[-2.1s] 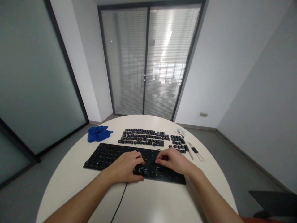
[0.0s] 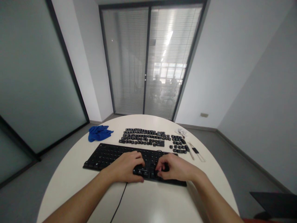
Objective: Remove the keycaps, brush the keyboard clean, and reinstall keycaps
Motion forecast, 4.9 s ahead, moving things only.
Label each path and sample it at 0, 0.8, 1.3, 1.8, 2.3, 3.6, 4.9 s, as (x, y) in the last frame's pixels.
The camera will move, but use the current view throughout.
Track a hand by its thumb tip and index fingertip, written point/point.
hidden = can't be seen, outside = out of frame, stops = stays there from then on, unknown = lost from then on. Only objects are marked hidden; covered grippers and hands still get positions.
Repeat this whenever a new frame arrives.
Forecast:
black keyboard: (135, 163) (134, 162) (134, 162) (132, 162) (129, 161) stops
small black keycap: (157, 172) (156, 173) (155, 174) (154, 173) (149, 173) hidden hidden
small black keycap: (174, 151) (174, 151) (174, 151) (174, 151) (175, 150) (155, 169) (154, 171)
left hand: (142, 181)/(143, 169) (141, 182)/(142, 168) (144, 181)/(144, 168) (145, 180)/(145, 172) (142, 177)/(142, 171) (141, 175)/(142, 169) (150, 176)/(149, 169)
right hand: (161, 175)/(158, 173) (161, 177)/(157, 175) (159, 178)/(157, 177) (158, 171)/(156, 169) (176, 152)/(171, 149) (158, 172)/(155, 172) (158, 176)/(156, 171)

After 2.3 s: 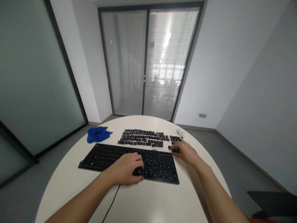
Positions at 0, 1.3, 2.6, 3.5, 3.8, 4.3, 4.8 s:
small black keycap: (174, 151) (154, 170) (154, 172) stops
wide black keycap: (179, 152) (179, 152) (179, 152) (179, 151) (173, 149) (163, 162) (161, 167)
left hand: (141, 178)/(141, 172) (141, 176)/(141, 170) (150, 176)/(149, 170) (149, 175)/(148, 170) (149, 175)/(146, 170) stops
right hand: (175, 152)/(170, 150) (158, 173)/(154, 172) (157, 177)/(155, 171) (180, 155)/(176, 150) (172, 153)/(169, 150) (163, 166)/(160, 163) (161, 172)/(156, 168)

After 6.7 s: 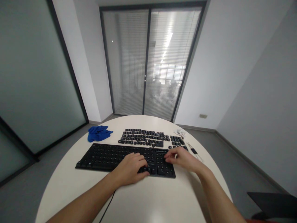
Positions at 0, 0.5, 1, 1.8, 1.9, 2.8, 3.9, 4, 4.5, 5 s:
small black keycap: (183, 152) (184, 152) (183, 152) (169, 164) (168, 166) (168, 171) stops
small black keycap: (170, 147) (170, 147) (170, 147) (170, 147) (170, 147) (170, 147) (170, 147) (170, 147) (169, 147) (151, 153)
left hand: (148, 174)/(145, 169) (148, 174)/(145, 169) (148, 173)/(145, 169) (148, 174)/(145, 169) (148, 174)/(145, 169) (148, 174)/(145, 169) (148, 173)/(145, 169) (148, 173)/(145, 169) (146, 174)/(145, 170) (142, 170)/(142, 169)
right hand: (167, 161)/(166, 160) (186, 154)/(181, 150) (184, 155)/(179, 151) (170, 169)/(166, 166) (170, 170)/(166, 167) (173, 176)/(168, 170) (169, 157)/(169, 159) (171, 150)/(169, 150) (171, 148)/(167, 146) (153, 154)/(150, 150)

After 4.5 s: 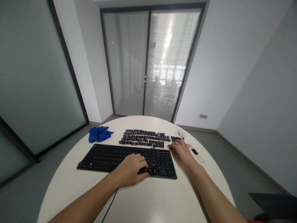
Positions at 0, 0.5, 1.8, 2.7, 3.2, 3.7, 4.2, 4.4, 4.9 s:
small black keycap: (170, 147) (152, 153) (148, 165) (150, 166) stops
small black keycap: (175, 148) (175, 148) (175, 148) (175, 148) (175, 147) (175, 147) (162, 155) (160, 163) (159, 165)
left hand: (148, 175)/(146, 170) (143, 171)/(144, 169) stops
right hand: (172, 149)/(168, 147) (154, 155)/(151, 151) (150, 167)/(147, 165) (153, 171)/(151, 172) (168, 152)/(165, 151) (177, 149)/(173, 147) (164, 155)/(161, 154) (162, 164)/(159, 162) (161, 167)/(158, 167)

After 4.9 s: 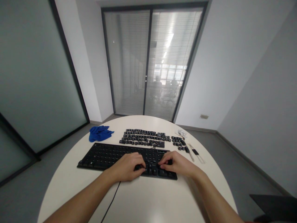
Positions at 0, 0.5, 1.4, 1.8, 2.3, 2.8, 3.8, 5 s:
small black keycap: (180, 149) (180, 149) (180, 149) (180, 149) (179, 148) (179, 147) (162, 158) (160, 160)
left hand: (143, 169)/(145, 170) (143, 170)/(145, 169) (148, 180)/(158, 172) (150, 179)/(158, 173) (150, 176)/(157, 170) (148, 176)/(157, 169) (147, 171)/(154, 165) (147, 171)/(154, 165)
right hand: (161, 167)/(158, 167) (161, 168)/(158, 170) (160, 167)/(160, 169) (161, 169)/(162, 169) (172, 152)/(170, 149) (182, 149)/(178, 147) (163, 161)/(159, 159) (161, 163)/(163, 165)

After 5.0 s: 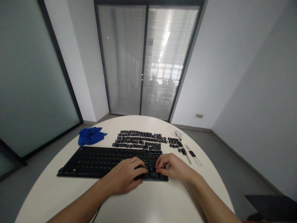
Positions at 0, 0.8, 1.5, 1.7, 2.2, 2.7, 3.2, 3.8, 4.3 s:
small black keycap: (180, 150) (180, 150) (181, 149) (181, 150) (176, 148) (161, 162) (160, 166) stops
left hand: (141, 180)/(149, 174) (142, 181)/(151, 170) (147, 180)/(155, 168) stops
right hand: (157, 171)/(158, 173) (156, 171)/(155, 169) (181, 150)/(179, 146) (183, 151)/(180, 148) (176, 149)/(174, 147) (163, 163)/(160, 162) (162, 168)/(159, 167) (162, 171)/(160, 171) (160, 168)/(159, 168)

